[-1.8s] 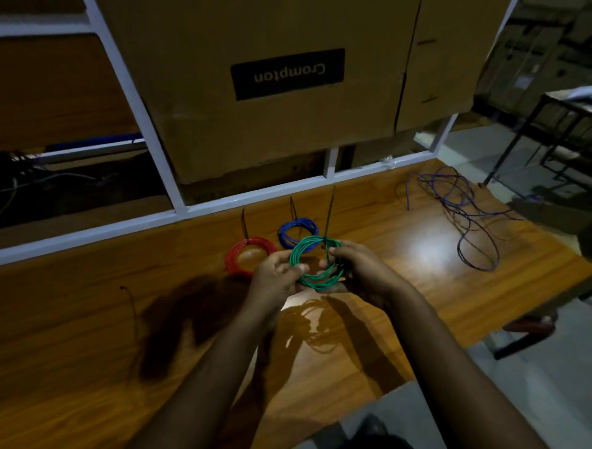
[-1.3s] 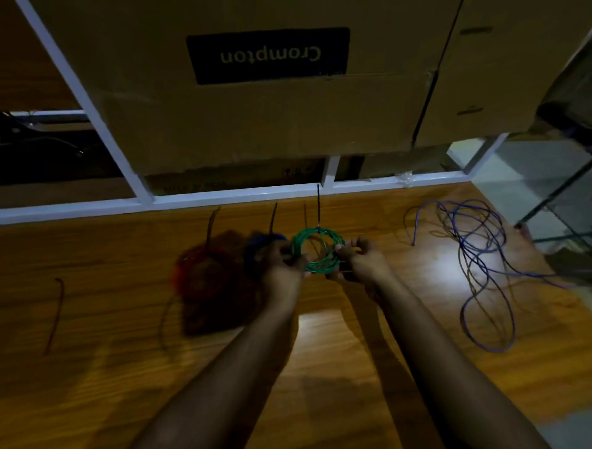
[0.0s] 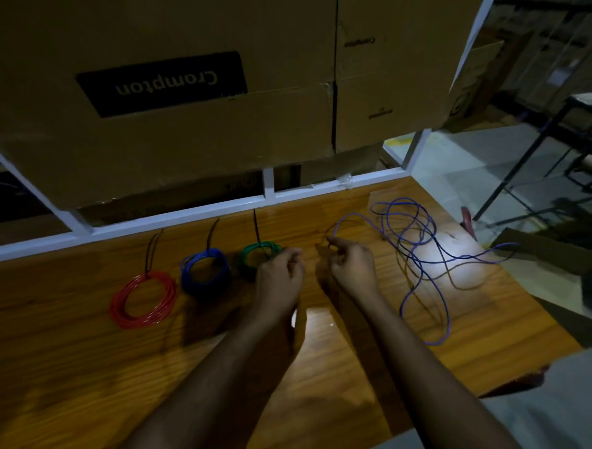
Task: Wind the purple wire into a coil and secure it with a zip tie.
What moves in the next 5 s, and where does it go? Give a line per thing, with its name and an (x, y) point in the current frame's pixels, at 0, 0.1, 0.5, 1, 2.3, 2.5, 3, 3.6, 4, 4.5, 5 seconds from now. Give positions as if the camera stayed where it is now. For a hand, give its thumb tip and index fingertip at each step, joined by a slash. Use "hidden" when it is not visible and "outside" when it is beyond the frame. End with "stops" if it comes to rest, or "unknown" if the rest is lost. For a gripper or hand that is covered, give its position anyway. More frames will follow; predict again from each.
purple wire: (416, 248) (408, 257) (324, 319) (301, 403) outside outside outside outside outside (52, 332) outside
left hand: (300, 258)/(302, 248) (296, 254)/(297, 246) (242, 323)/(245, 346) (156, 425)/outside unknown
right hand: (334, 254)/(327, 241) (316, 263)/(310, 250) (238, 358)/(234, 349) (208, 401)/(221, 368) unknown

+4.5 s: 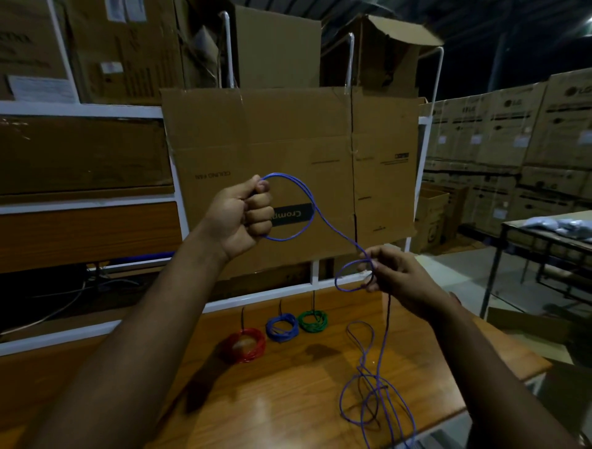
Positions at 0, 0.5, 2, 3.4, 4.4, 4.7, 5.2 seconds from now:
purple wire: (344, 243) (310, 268) (347, 255) (305, 250) (315, 261) (316, 257) (306, 268)
left hand: (259, 180)/(260, 190) (271, 192)/(274, 199) (271, 229)/(275, 240) (276, 201)/(278, 211) (283, 226)/(287, 238) (280, 229)/(284, 239) (277, 231)/(281, 240)
right hand: (370, 264)/(361, 260) (291, 305)/(279, 304) (388, 250)/(377, 260) (302, 326)/(293, 322) (313, 289)/(312, 305) (330, 291)/(323, 288) (331, 254)/(330, 268)

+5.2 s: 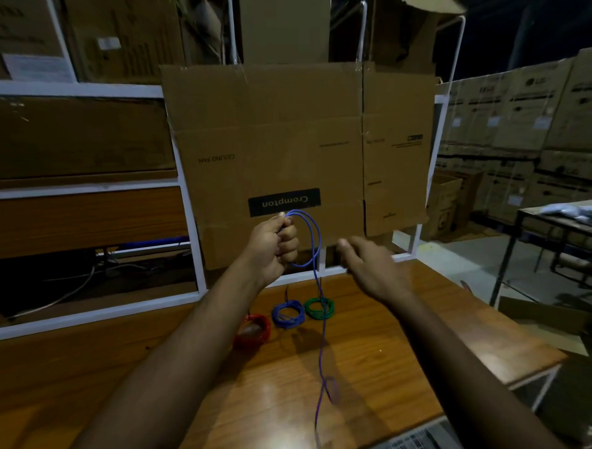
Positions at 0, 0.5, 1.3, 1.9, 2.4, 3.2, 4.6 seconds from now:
purple wire: (313, 255) (294, 232) (312, 257) (311, 256) (311, 270) (304, 252) (321, 246)
left hand: (283, 216)/(287, 225) (257, 190)/(262, 197) (288, 218)/(293, 228) (298, 224)/(304, 230) (296, 226)/(294, 241) (285, 215)/(284, 232) (303, 228)/(305, 248)
right hand: (340, 241)/(338, 255) (324, 322)/(315, 313) (316, 283)/(309, 291) (317, 231)/(307, 203) (319, 231)/(312, 235) (351, 248)/(346, 245) (309, 251)/(302, 258)

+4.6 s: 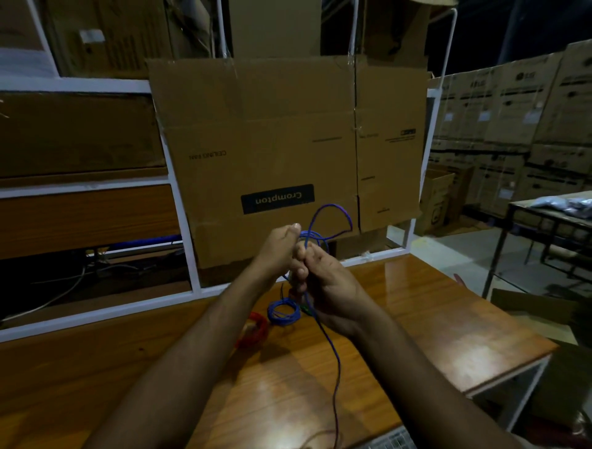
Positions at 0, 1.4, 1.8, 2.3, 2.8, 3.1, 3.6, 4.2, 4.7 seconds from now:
purple wire: (314, 243) (306, 252) (312, 265) (304, 235) (304, 229) (305, 242) (314, 255) (323, 265) (315, 265)
left hand: (297, 225)/(299, 244) (298, 217)/(314, 230) (301, 223)/(304, 241) (276, 199)/(276, 217) (279, 195)/(283, 213) (288, 208)/(292, 227) (300, 213)/(305, 230) (307, 215)/(303, 241) (293, 208)/(295, 239)
right hand: (302, 248)/(296, 255) (307, 245)/(302, 239) (310, 220)/(324, 235) (336, 310)/(326, 301) (343, 270)/(338, 272) (315, 252)/(312, 265) (306, 221)/(313, 214) (318, 234)/(327, 245) (318, 220)/(330, 242)

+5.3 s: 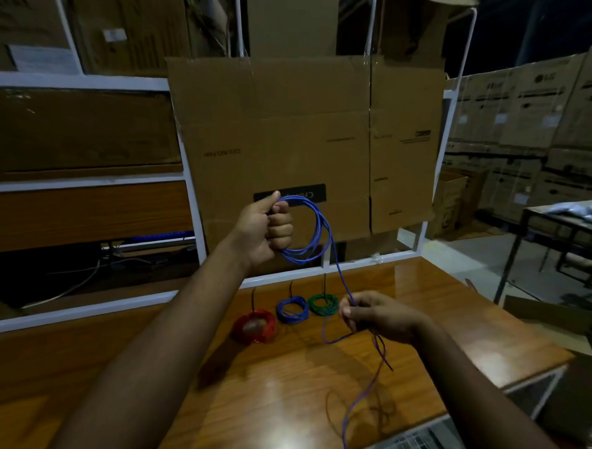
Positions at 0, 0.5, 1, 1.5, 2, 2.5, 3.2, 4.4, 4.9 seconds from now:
purple wire: (309, 236) (310, 228) (317, 263) (321, 258) (309, 250) (314, 255) (302, 248) (308, 254) (314, 257)
left hand: (279, 196)/(275, 211) (277, 192)/(277, 208) (314, 218)/(324, 238) (316, 214)/(302, 236) (302, 206)/(294, 230) (299, 210)/(292, 229) (283, 206)/(279, 223) (300, 213)/(295, 235) (278, 219)/(276, 241)
right hand: (343, 313)/(343, 318) (375, 272)/(375, 276) (314, 257)/(311, 242) (339, 240)/(339, 232) (340, 265)/(326, 242) (346, 269)/(338, 272) (349, 259)/(349, 263) (341, 268)/(339, 221) (395, 221)/(392, 212)

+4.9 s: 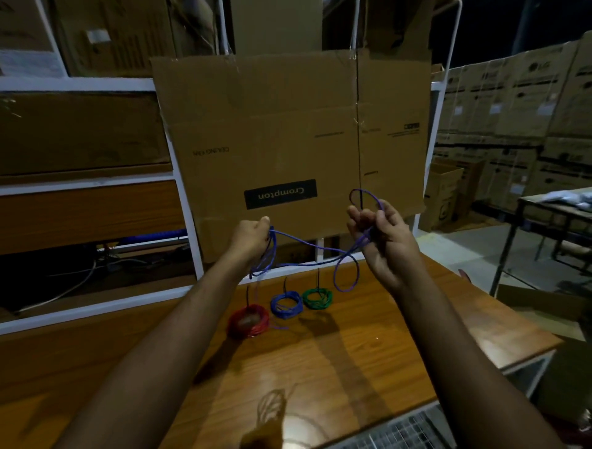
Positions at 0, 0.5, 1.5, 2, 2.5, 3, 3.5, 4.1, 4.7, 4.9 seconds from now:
purple wire: (301, 252) (307, 257) (292, 245) (281, 250) (283, 238) (286, 248) (281, 251) (284, 246) (287, 245) (290, 252)
left hand: (265, 215)/(263, 237) (272, 203)/(270, 230) (272, 195)/(270, 216) (268, 209)/(255, 228) (252, 193)/(245, 211) (264, 201)/(261, 218) (254, 215)/(251, 232) (264, 211)/(257, 229) (258, 203)/(261, 223) (276, 212)/(276, 228)
right hand: (379, 214)/(375, 205) (357, 285)/(346, 293) (305, 277)/(300, 284) (335, 271)/(333, 282) (338, 280)/(330, 282) (293, 288)/(285, 286) (353, 252)/(346, 254) (378, 236)/(377, 232) (317, 297)/(297, 291) (309, 281)/(293, 274)

